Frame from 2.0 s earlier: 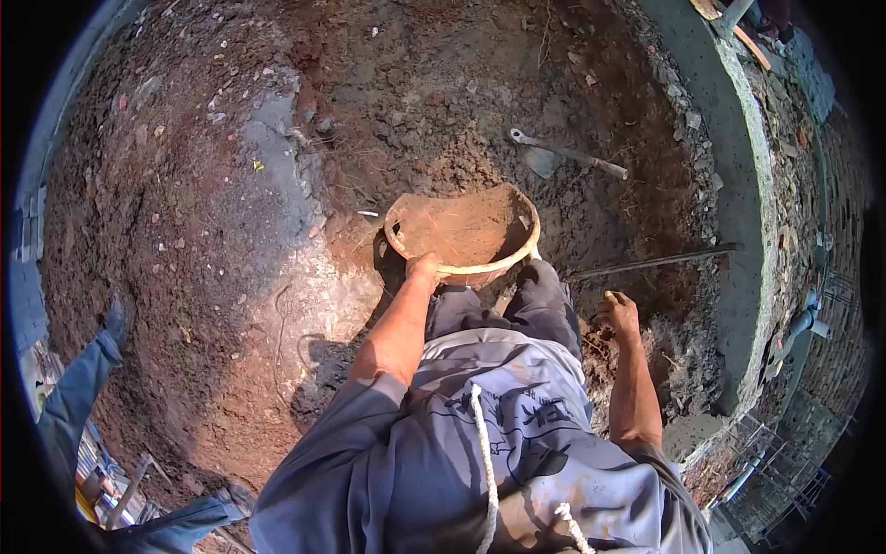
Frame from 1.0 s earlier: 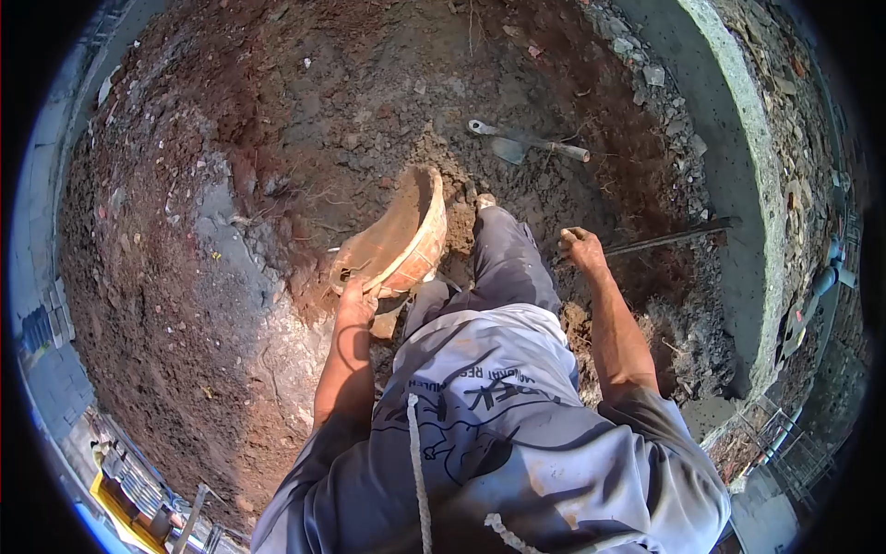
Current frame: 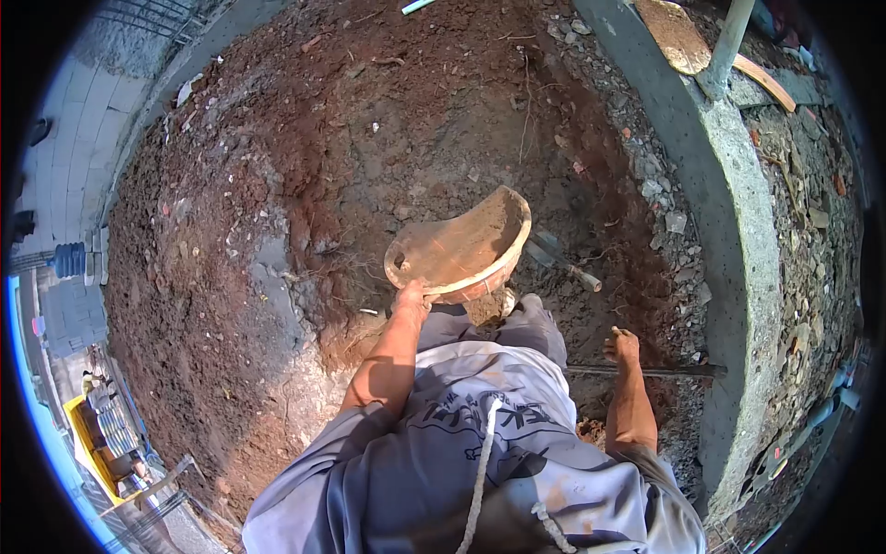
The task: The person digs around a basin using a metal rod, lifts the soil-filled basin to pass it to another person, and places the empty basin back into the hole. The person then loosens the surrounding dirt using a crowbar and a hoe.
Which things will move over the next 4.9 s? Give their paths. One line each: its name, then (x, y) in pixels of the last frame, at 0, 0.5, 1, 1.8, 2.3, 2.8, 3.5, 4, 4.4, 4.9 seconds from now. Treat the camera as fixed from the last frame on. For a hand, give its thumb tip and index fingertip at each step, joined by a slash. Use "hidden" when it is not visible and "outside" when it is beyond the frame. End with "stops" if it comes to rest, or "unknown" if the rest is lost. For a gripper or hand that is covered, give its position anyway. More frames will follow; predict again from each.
shallow orange-brown scoop basin: (461, 249) (462, 173) stops
short wooden-handled hoe: (556, 258) (556, 258) (556, 258) (556, 258) (557, 258) (543, 256) (599, 342) (621, 358) (606, 354) (606, 354)
left hand: (420, 274)/(427, 279) (414, 196)/(423, 208) (359, 252)/(364, 255) (389, 297)/(401, 310) (373, 298)/(375, 304) (381, 343)/(380, 346) (431, 283)/(423, 283) (431, 285)/(425, 287) (432, 276)/(425, 274) (406, 270)/(403, 273)
right hand: (612, 327)/(610, 332) (590, 328)/(590, 335) (557, 275)/(556, 280) (618, 307)/(613, 313) (602, 282)/(617, 289) (559, 276)/(569, 282) (600, 356)/(610, 349) (656, 355)/(662, 365) (688, 352)/(678, 375) (683, 372)/(692, 379)

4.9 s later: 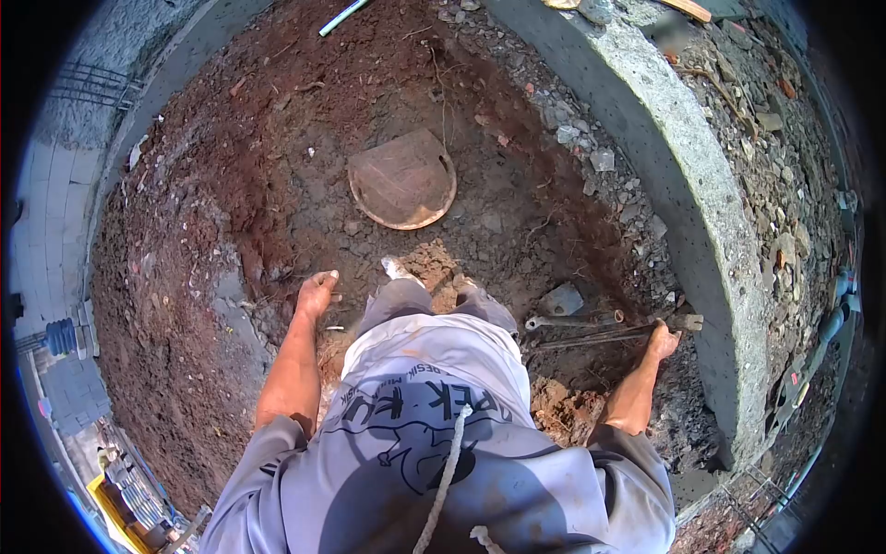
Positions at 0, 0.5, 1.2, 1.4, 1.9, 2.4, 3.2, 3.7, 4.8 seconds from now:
long metal crowbar: (615, 335) (573, 366) (411, 141) outside (294, 18) outside (282, 21) outside (289, 18)
left hand: (336, 271)/(336, 275) (352, 245)/(354, 251) (281, 247)/(287, 251) (274, 251)/(281, 255) (302, 281)/(305, 285) (308, 130)/(312, 140) (261, 175)/(267, 177) (267, 193)/(272, 193) (281, 198)/(289, 205)
right hand: (661, 317)/(673, 322) (581, 352)/(582, 360) (103, 76)/(123, 85) unknown

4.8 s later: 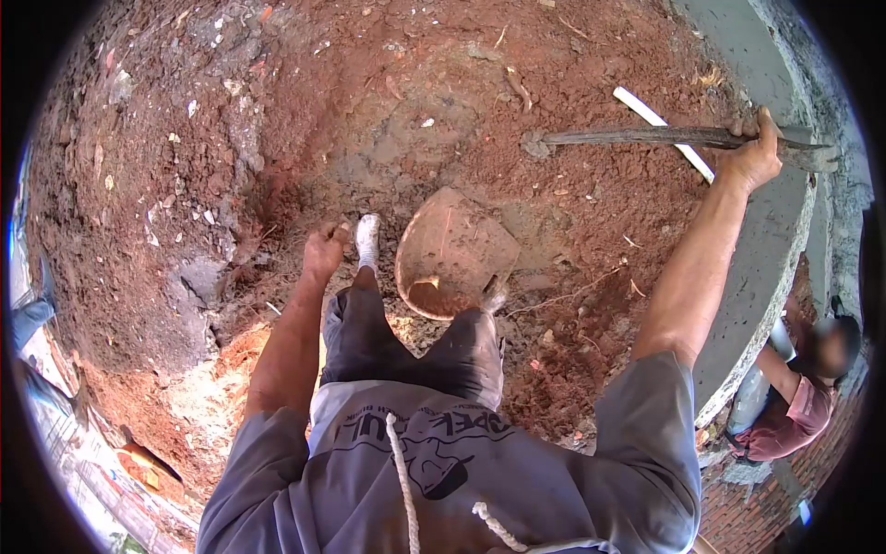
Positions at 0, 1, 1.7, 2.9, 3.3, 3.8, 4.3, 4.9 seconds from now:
long metal crowbar: (671, 136) (637, 144) (644, 127) (571, 330) (713, 481) (710, 218) (635, 111) (637, 92)
left hand: (345, 230)/(345, 232) (393, 274)/(386, 274) (389, 209)/(383, 205) (565, 270)/(554, 256) (711, 482)/(711, 454) (713, 226)/(704, 198) (410, 206)/(403, 202) (388, 238)/(385, 236)
right hand: (764, 110)/(764, 124) (792, 105)/(788, 132) (777, 79)/(775, 89) (560, 404)/(575, 386) unknown

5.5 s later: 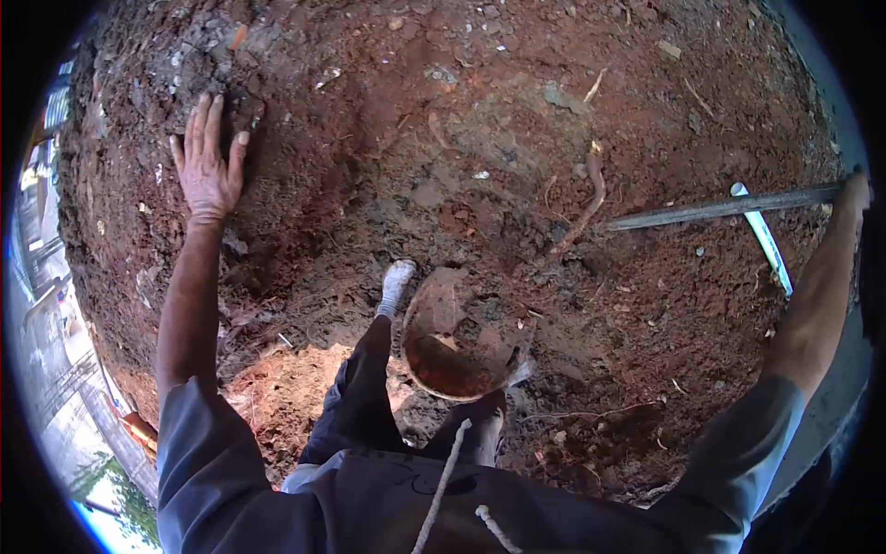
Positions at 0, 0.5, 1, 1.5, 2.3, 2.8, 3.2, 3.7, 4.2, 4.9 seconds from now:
long metal crowbar: (727, 206) (741, 219) (589, 519) (563, 539) hidden hidden (841, 169) (697, 522) hidden (759, 417)
left hand: (245, 131)/(220, 95) (246, 132)/(215, 95) (523, 344)/(548, 295) (586, 454)/(569, 435) unknown

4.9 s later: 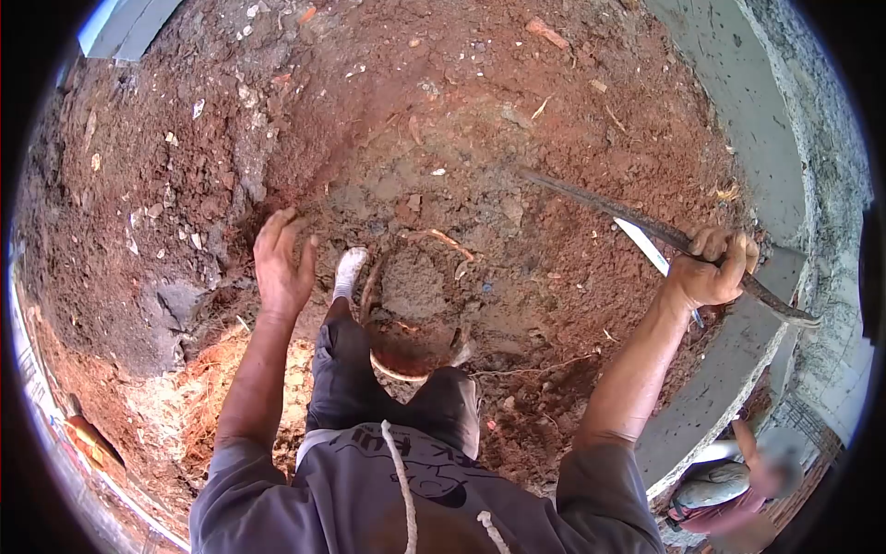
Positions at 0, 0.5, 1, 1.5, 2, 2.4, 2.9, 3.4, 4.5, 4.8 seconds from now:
long metal crowbar: (658, 230) (650, 116) (626, 91) (592, 461) outside (606, 205) (586, 39) (552, 30) outside (673, 349)
left hand: (312, 243)/(304, 225) (246, 112)/(230, 82) unknown
right hand: (741, 239)/(736, 246) (743, 66)/(741, 72) (694, 18)/(691, 25) (663, 483)/(648, 488) unknown

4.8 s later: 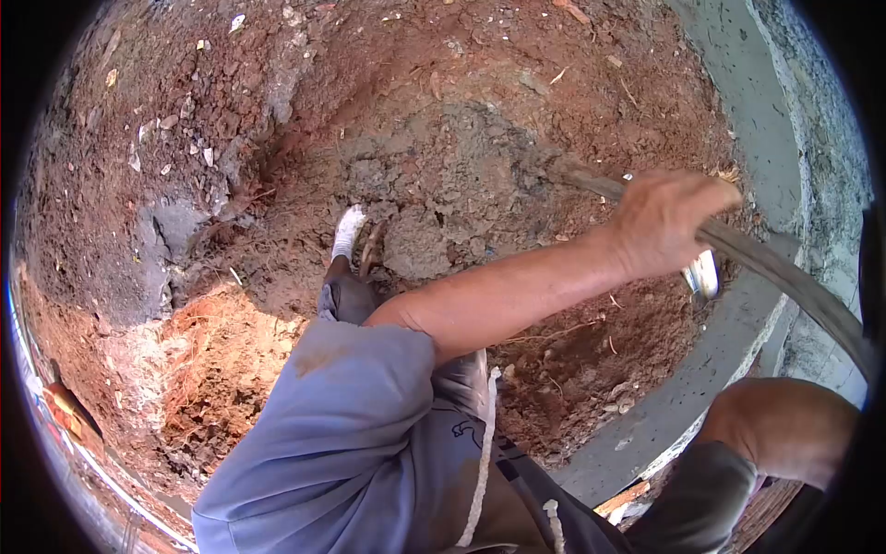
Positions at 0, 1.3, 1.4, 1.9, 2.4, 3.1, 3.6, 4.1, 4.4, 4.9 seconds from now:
long metal crowbar: (720, 235) (580, 63) (583, 56) (562, 51) (565, 47) (590, 341) (718, 544) (732, 434) (737, 362) (664, 460)
left hand: (731, 237)/(727, 202) (305, 34)/(298, 6) (299, 35)/(293, 7) (305, 32)/(299, 5) (308, 32)/(300, 3) (450, 241)/(459, 180) (714, 545)/(720, 533) (583, 341)/(593, 306) (544, 320)/(542, 293) (644, 375)/(654, 359)
right hand: (811, 193)/(804, 211) outside outside outside outside (600, 375)/(612, 382) unknown

